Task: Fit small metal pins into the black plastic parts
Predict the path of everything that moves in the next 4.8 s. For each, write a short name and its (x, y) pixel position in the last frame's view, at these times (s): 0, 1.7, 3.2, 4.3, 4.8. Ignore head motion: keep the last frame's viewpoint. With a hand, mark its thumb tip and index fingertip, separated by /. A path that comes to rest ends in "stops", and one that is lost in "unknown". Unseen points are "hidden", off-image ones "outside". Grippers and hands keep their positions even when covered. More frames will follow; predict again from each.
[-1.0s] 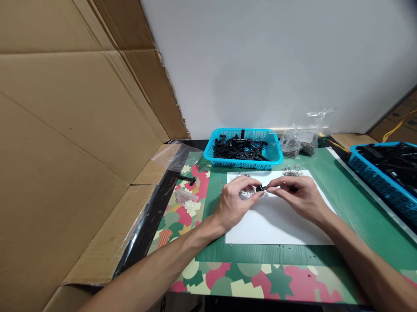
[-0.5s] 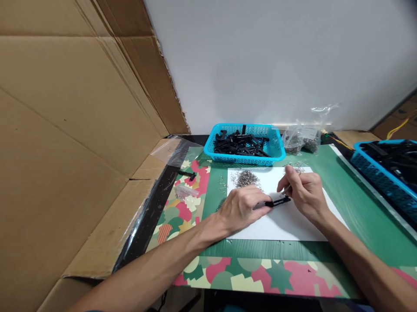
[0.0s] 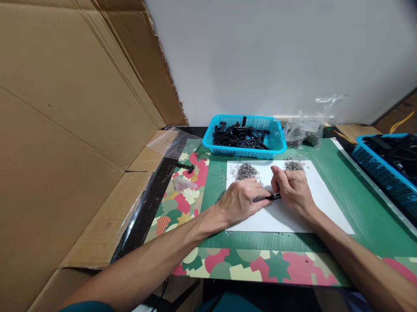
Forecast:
left hand: (271, 202)/(271, 199) outside (258, 130)/(255, 131) (262, 159)/(258, 165) (264, 165)/(265, 174)

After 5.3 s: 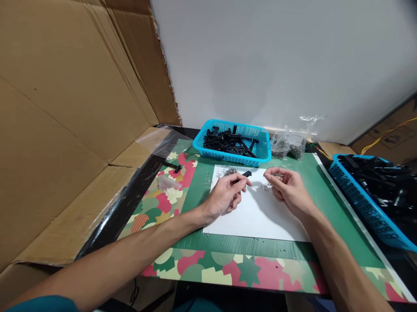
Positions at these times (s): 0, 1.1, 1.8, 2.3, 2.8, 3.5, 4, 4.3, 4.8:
black plastic part: (242, 177) (240, 178) (251, 182) (252, 184) (253, 187) (253, 188) (251, 186) stops
right hand: (264, 175)/(265, 178) (256, 182)/(256, 186) (262, 180)/(260, 180) (264, 179)/(263, 180) (263, 179)/(262, 182) (262, 180)/(262, 184) (260, 181)/(259, 184) (260, 182)/(259, 184) (264, 178)/(263, 185)

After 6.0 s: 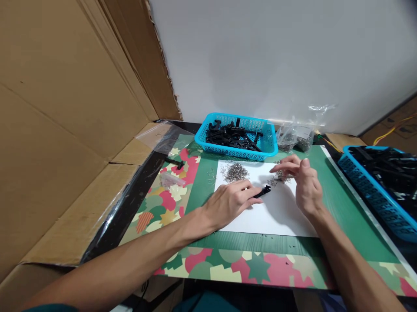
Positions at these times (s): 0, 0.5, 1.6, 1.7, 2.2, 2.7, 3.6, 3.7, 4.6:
black plastic part: (262, 192) (262, 196) (261, 195) (261, 187) (233, 159) (241, 164) (241, 160) (241, 160) (243, 158)
left hand: (260, 202)/(262, 191) (265, 209)/(261, 198) (264, 203)/(264, 196) (262, 194)/(263, 184) (238, 164)/(238, 157) (243, 169)/(244, 169) (250, 173)/(248, 172) (250, 173)/(246, 174) (245, 170)/(238, 150)
right hand: (305, 159)/(275, 175) (279, 162)/(277, 192) (279, 161)/(276, 191) (293, 160)/(283, 192) (253, 178)/(258, 183) (252, 180)/(253, 183) (249, 174)/(251, 178) (248, 174)/(250, 178) (260, 172)/(256, 172)

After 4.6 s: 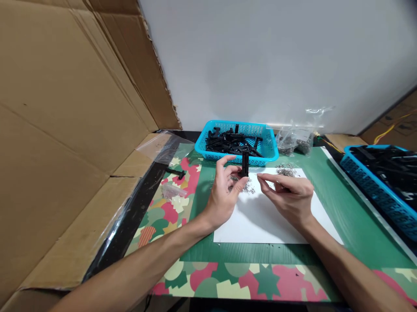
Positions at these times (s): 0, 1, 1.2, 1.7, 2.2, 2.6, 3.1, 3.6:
black plastic part: (245, 165) (252, 169) (252, 169) (254, 169) (255, 182) (261, 192) (258, 200) (258, 201)
left hand: (248, 177)/(239, 156) (255, 184)/(251, 168) (257, 185)/(256, 171) (249, 176)/(254, 169) (256, 188)/(254, 173) (257, 199)/(257, 192) (258, 204)/(256, 201) (260, 206)/(257, 202)
right hand: (263, 179)/(259, 179) (258, 186)/(251, 185) (258, 186)/(251, 185) (257, 181)/(253, 177) (261, 182)/(260, 187) (278, 167)/(267, 179) (260, 172)/(263, 197) (257, 174)/(260, 198)

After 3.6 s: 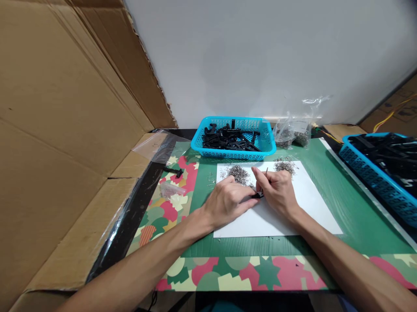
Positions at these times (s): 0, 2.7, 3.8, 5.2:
left hand: (258, 201)/(256, 197) (375, 123)/(368, 126) (225, 119)/(225, 122) (255, 183)/(249, 172)

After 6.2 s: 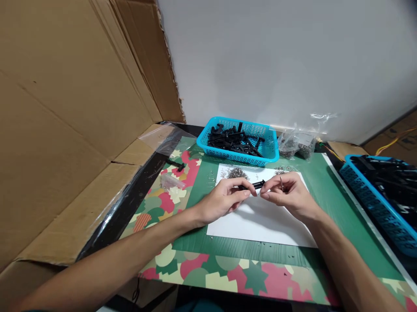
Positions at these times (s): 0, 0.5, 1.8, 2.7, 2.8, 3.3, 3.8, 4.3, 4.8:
black plastic part: (253, 185) (251, 185) (254, 194) (252, 195) (252, 196) (255, 196) stops
thin metal rod tool: (281, 180) (275, 183) (273, 180) (277, 177) (279, 176) (291, 174) (278, 177) (276, 179) hidden
left hand: (253, 192)/(254, 196) (256, 190)/(251, 194) (255, 199)/(259, 189) (256, 201)/(260, 191) (257, 202)/(260, 191) (256, 201)/(262, 191) (255, 204)/(262, 192) (255, 207)/(261, 196) (252, 204)/(257, 204)
right hand: (260, 194)/(260, 195) (255, 191)/(254, 191) (265, 188)/(270, 193) (265, 182)/(268, 189) (272, 170)/(270, 182) (274, 166)/(273, 186) (264, 170)/(268, 190) (262, 173)/(269, 194) (258, 172)/(267, 192)

